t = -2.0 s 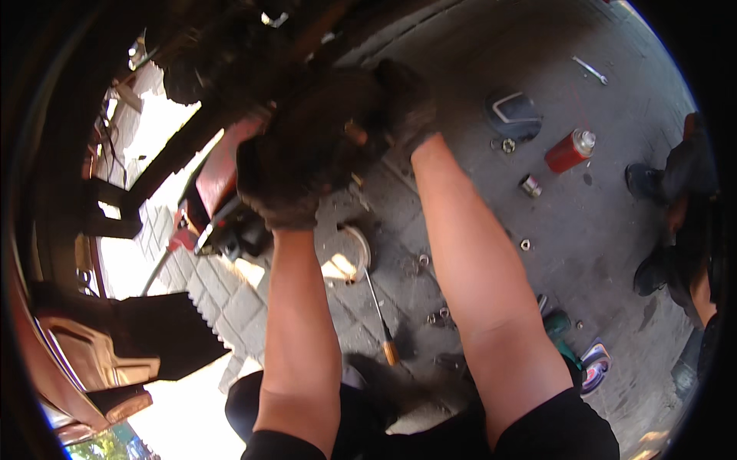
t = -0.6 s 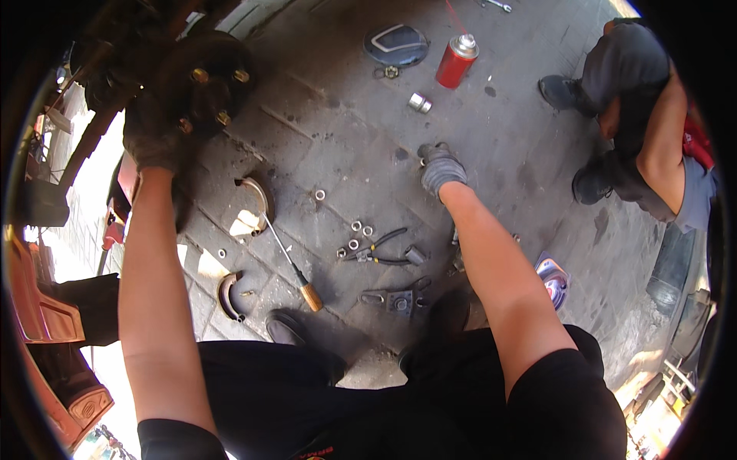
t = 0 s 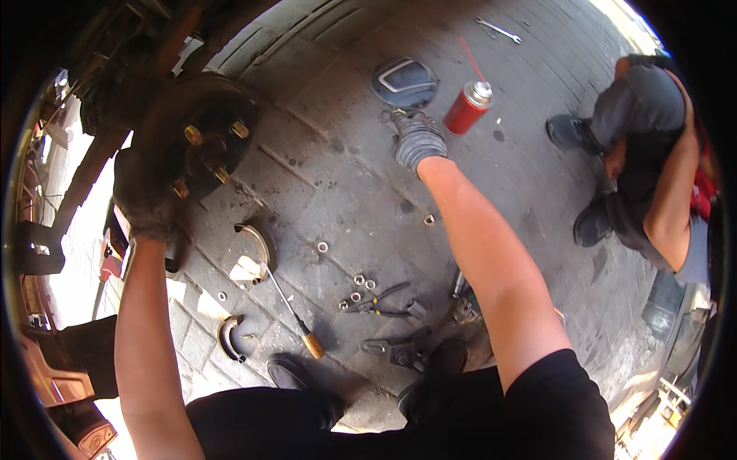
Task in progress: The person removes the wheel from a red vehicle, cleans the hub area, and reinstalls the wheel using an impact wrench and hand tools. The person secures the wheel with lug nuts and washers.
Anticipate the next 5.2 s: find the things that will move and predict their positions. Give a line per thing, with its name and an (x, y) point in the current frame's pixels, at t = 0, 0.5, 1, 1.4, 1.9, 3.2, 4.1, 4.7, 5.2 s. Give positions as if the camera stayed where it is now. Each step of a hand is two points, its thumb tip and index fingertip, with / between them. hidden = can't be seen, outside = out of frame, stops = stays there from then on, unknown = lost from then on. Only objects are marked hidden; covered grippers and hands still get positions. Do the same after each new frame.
dark round brake drum with studs: (198, 136) (196, 140) (201, 137) (208, 127) (206, 123) (201, 128) (200, 129) (205, 128) (207, 127)
castle nut: (398, 115) (382, 122) (363, 130) (232, 164) (227, 162) (227, 158) (238, 154) (232, 162) (229, 157)
left hand: (161, 164)/(147, 149) (172, 170)/(153, 154) (172, 163)/(161, 158) (176, 141)/(165, 142) (174, 135)/(164, 137) (169, 131)/(160, 135) (168, 132)/(160, 127) (165, 133)/(160, 128) (183, 135)/(161, 131)
right hand: (398, 139)/(397, 119) (394, 120)/(391, 110) (359, 135)/(362, 126) (227, 171)/(229, 145) (225, 165)/(230, 134) (224, 161)/(237, 133) (231, 152)/(247, 137) (233, 188)/(246, 151) (229, 174)/(243, 141)

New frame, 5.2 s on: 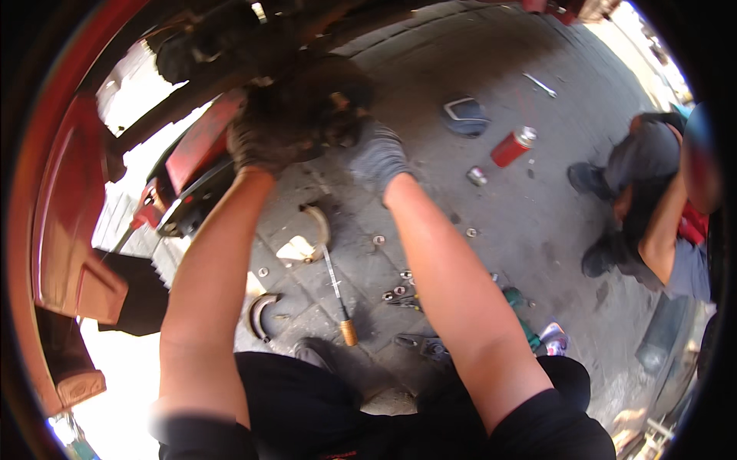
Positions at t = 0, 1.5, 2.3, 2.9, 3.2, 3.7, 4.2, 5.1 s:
short wide chrome socket: (477, 176) (477, 176) (477, 176) (465, 192) (456, 202) (386, 179) (346, 143) (346, 138)
teal cordless impact wrench: (518, 313) (518, 313) (518, 313) (512, 320) (538, 294) (446, 223) (397, 207) (389, 196)
left hand: (299, 102)/(273, 92) (297, 144)/(332, 135) (451, 200)/(442, 179) (471, 191)/(468, 177) (450, 187)/(456, 188) (380, 149)/(388, 158) (362, 141)/(353, 143) (309, 126)/(336, 112)
right hand: (331, 149)/(344, 127) (329, 126)/(334, 103) (515, 316)/(518, 305) (497, 341)/(490, 328) (514, 311)/(509, 289) (422, 243)/(417, 219) (365, 216)/(368, 198) (366, 210)/(364, 173)

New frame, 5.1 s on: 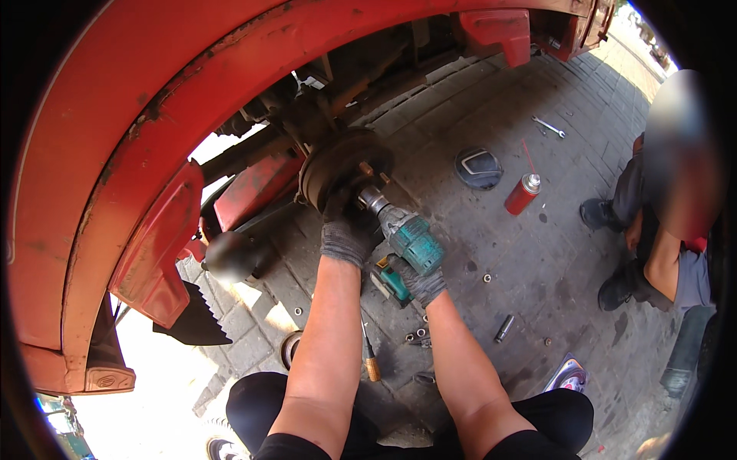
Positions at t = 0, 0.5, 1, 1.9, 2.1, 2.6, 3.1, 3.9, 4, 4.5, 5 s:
teal cordless impact wrench: (408, 246) (403, 240) (401, 244) (400, 244) (399, 245) (419, 251) (401, 239) (397, 245) (395, 244) (420, 254) (415, 247)
left hand: (341, 187)/(363, 175) (344, 188)/(361, 176) (346, 187)/(361, 175) (345, 188)/(360, 175) (346, 185)/(362, 176) (382, 202)/(388, 203) (351, 192)/(367, 184) (330, 191)/(345, 175) (331, 188)/(347, 174) (379, 206)/(386, 205) (373, 202)/(381, 200)
right hand: (390, 259)/(388, 227) (387, 249)/(379, 216) (379, 260)/(379, 240) (376, 257)/(377, 244) (375, 256)/(378, 230) (399, 260)/(392, 227) (385, 241)/(375, 210) (366, 258)/(367, 243) (369, 255)/(370, 236) (397, 255)/(388, 225) (392, 251)/(384, 222)

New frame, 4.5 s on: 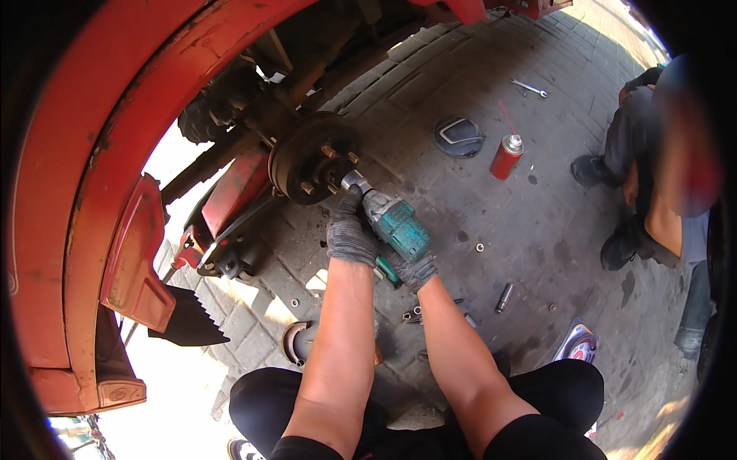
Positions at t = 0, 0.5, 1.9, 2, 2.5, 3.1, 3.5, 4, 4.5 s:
short wide chrome socket: (354, 183) (342, 183) (410, 186) (468, 197) (515, 252) (530, 255) stops
teal cordless impact wrench: (396, 230) (389, 224) (457, 235) (501, 250) (537, 290) (549, 268) stops
thin metal cotter pin: hidden hidden hidden hidden hidden hidden (458, 174) (436, 173) (399, 172)
left hand: (354, 187)/(361, 185) (346, 184)/(355, 182) (389, 188)/(403, 197) (335, 189)/(364, 186) (296, 175)/(322, 163) (316, 191)/(329, 187) (321, 192)/(339, 190) (320, 195)/(341, 194) (301, 193)/(330, 183)
right hand: (379, 234)/(364, 205) (372, 231)/(359, 203) (435, 245)/(430, 224) (496, 252)/(487, 234) (534, 279)/(531, 278) (474, 207)/(481, 203) (459, 174)/(463, 166) (454, 181)/(459, 172) (409, 176)/(404, 170)

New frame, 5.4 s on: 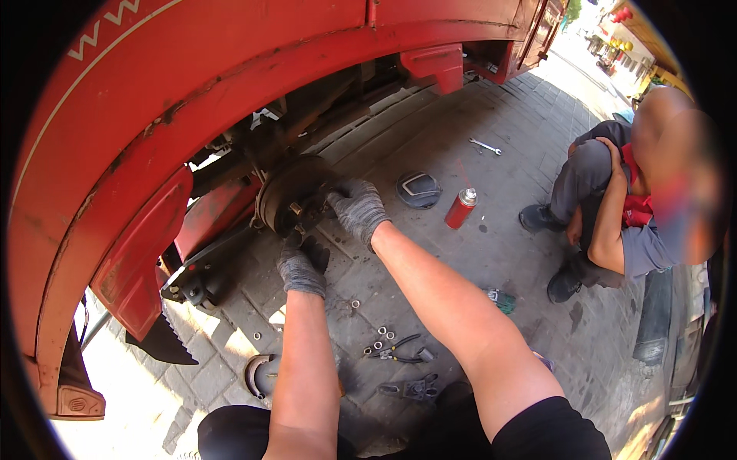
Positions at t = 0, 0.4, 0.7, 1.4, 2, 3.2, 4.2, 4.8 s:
thin metal cotter pin: (334, 209) (317, 206) (319, 205) (323, 207) (323, 208) hidden hidden hidden
left hand: (295, 230)/(299, 233) (301, 234)/(307, 236) (301, 233)/(309, 236) (303, 233)/(310, 236) (306, 233)/(313, 236) (326, 214)/(316, 199) (318, 217)/(315, 210) (324, 231)/(322, 222)
right hand: (329, 194)/(327, 191) (325, 199)/(324, 192) (327, 202)/(327, 195) (330, 202)/(329, 197) (329, 204)/(331, 197) (322, 203)/(328, 196) (323, 213)/(327, 205) (325, 223)/(328, 218)

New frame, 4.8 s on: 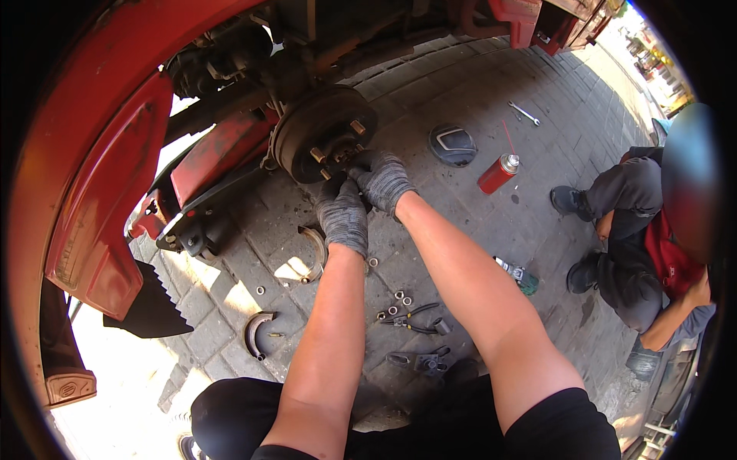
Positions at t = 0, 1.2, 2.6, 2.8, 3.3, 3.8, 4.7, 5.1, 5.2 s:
left hand: (349, 179)/(347, 167) (350, 174)/(343, 162) (347, 166)/(344, 156) (345, 165)/(342, 156) (349, 164)/(348, 165) (347, 159)/(338, 153) (378, 221)/(380, 225) (381, 282)/(369, 284) (385, 282)/(369, 280)
right hand: (351, 169)/(353, 164) (352, 173)/(346, 167) (351, 165)/(346, 161) (348, 163)/(345, 156) (373, 171)/(374, 170) (367, 165)/(369, 168) (344, 134)/(355, 124) (351, 135)/(353, 119) (351, 129)/(355, 115)

